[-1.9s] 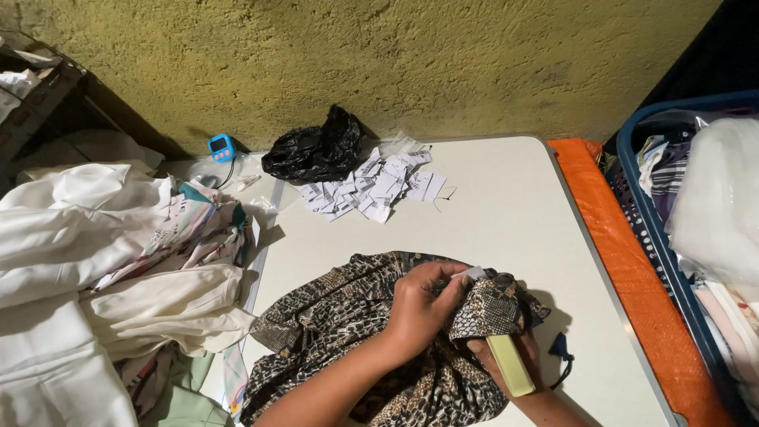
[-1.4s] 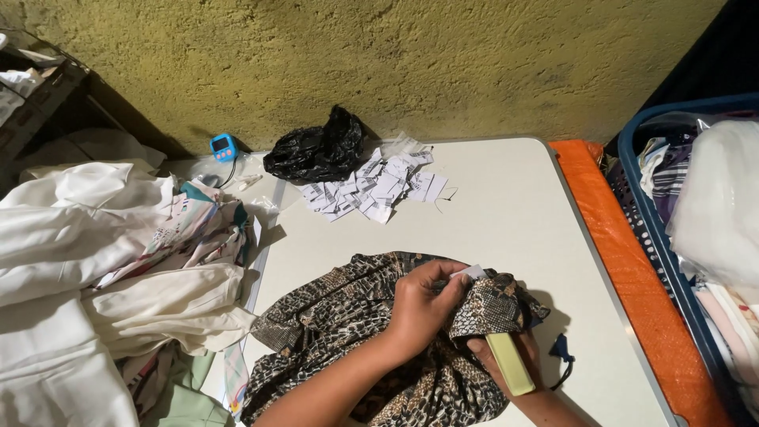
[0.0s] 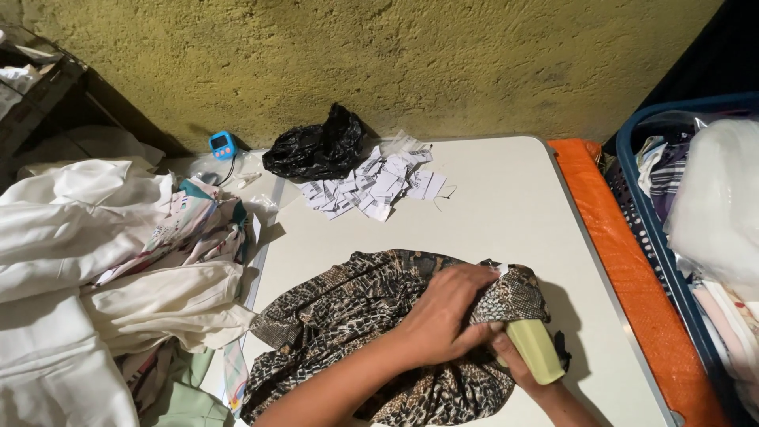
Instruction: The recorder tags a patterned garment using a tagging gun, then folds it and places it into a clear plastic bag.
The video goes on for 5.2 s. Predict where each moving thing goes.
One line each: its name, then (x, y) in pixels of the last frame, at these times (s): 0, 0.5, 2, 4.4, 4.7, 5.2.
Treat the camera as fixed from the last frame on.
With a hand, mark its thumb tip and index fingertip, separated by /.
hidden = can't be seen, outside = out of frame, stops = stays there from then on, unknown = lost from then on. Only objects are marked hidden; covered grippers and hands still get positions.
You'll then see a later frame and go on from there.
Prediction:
animal-print garment: (370, 329) (379, 331) (372, 321) outside outside (29, 316)
pale green tagging gun: (534, 348) (535, 361) (525, 185) stops
small white paper tag: (500, 269) (505, 286) hidden (99, 73) (92, 236) (128, 256)
left hand: (495, 317)/(494, 277) (482, 303)/(490, 286) (310, 298)/(300, 278) outside outside outside
right hand: (494, 334)/(502, 301) (499, 338)/(500, 320) (469, 195)/(477, 175) (174, 121)/(132, 90) (73, 245)/(64, 185) (107, 266)/(97, 226)

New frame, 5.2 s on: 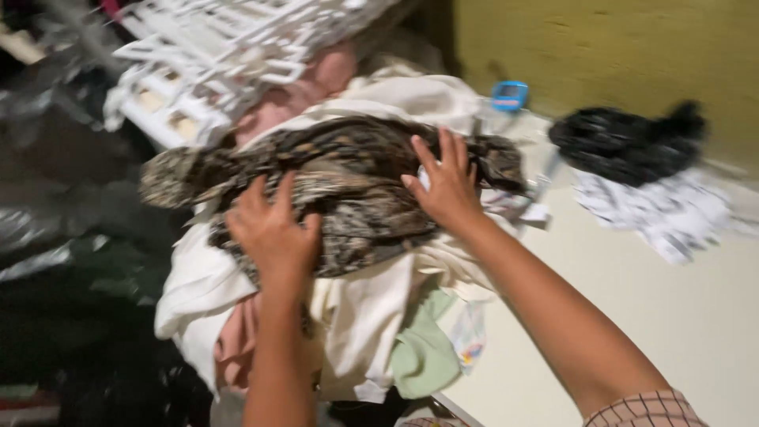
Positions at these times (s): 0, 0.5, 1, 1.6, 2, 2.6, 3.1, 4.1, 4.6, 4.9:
animal-print garment: (344, 190) (389, 204) (561, 195) stops
pale green tagging gun: outside outside outside outside (647, 154) (695, 171) stops
left hand: (312, 217)/(293, 177) (320, 246)/(306, 193) (554, 305)/(559, 289) (704, 403)/(708, 368) (686, 392)/(696, 360) (658, 382)/(671, 354) (648, 367)/(653, 341) (627, 362)/(623, 338) unknown
right hand: (407, 179)/(415, 140) outside outside outside (643, 189)/(643, 152) outside outside outside outside outside

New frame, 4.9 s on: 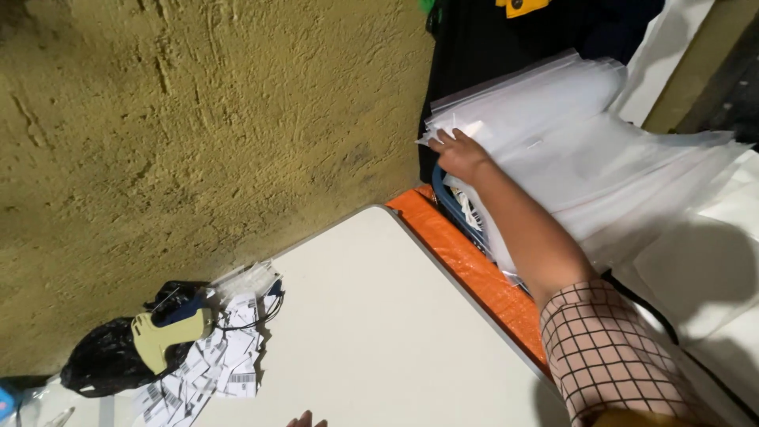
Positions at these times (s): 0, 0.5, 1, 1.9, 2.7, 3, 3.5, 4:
stack of translucent plastic bags: (569, 160) (562, 170) (558, 174) (546, 180) (526, 210) stops
large clear plastic bag: hidden hidden hidden (586, 179) (525, 139) (355, 347) (354, 407) (354, 415)
flat pack of smaller clear plastic bags: hidden hidden hidden hidden hidden (480, 283) (474, 310) (468, 297)
right hand: (445, 159)/(443, 159) (455, 176)/(449, 174) (478, 142)/(489, 143) (599, 163)/(584, 155) (468, 200)/(456, 196) outside (497, 333)/(533, 300) (511, 309)/(517, 287)

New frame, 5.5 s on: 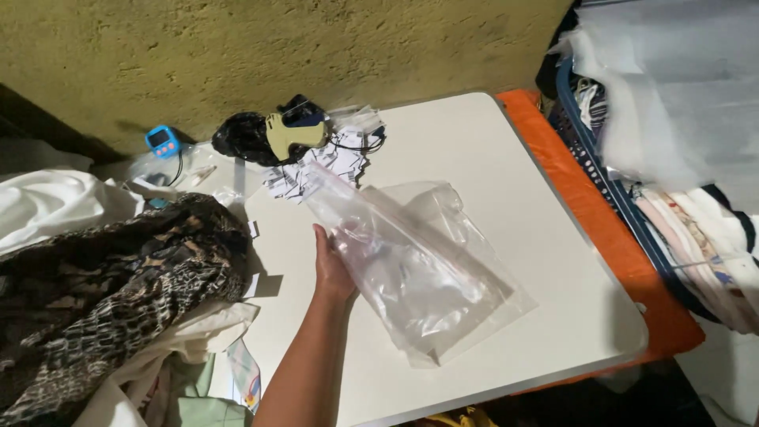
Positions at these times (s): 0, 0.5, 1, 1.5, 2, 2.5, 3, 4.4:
large clear plastic bag: (421, 267) (423, 273) (419, 293) (417, 317) (415, 278) (441, 268) (456, 223) (478, 188)
left hand: (311, 225)/(347, 221) (321, 221)/(354, 219) (322, 223)/(353, 217) (400, 222)/(396, 226) (339, 156)/(339, 166) (387, 224)/(388, 206) (416, 246)/(403, 217) (455, 247)/(459, 236)

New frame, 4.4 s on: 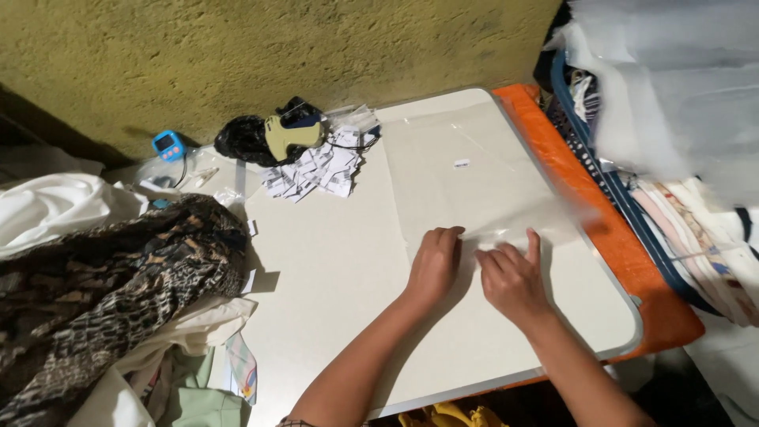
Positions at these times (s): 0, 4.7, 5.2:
animal-print garment: (116, 294) (416, 299) (436, 303)
large clear plastic bag: (480, 184) (467, 114) (467, 114)
left hand: (457, 244)/(461, 233) outside outside

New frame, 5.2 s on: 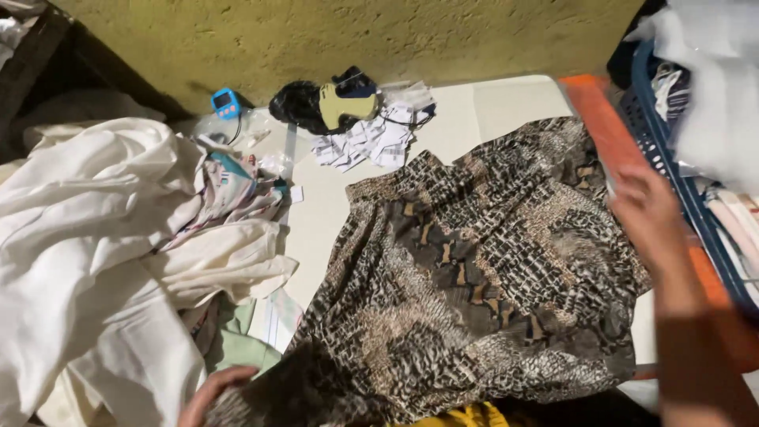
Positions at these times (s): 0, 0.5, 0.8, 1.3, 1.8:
animal-print garment: (474, 285) (465, 273) (427, 271) (408, 281) (453, 281)
left hand: (239, 407)/(246, 371) (344, 332)/(333, 291) (340, 336)/(333, 300) (329, 352)/(335, 320) (305, 355)/(302, 332)
right hand: (606, 201)/(624, 171) (583, 134)/(583, 130) (462, 91)/(464, 66) (439, 233)/(437, 208) (618, 188)/(613, 182)

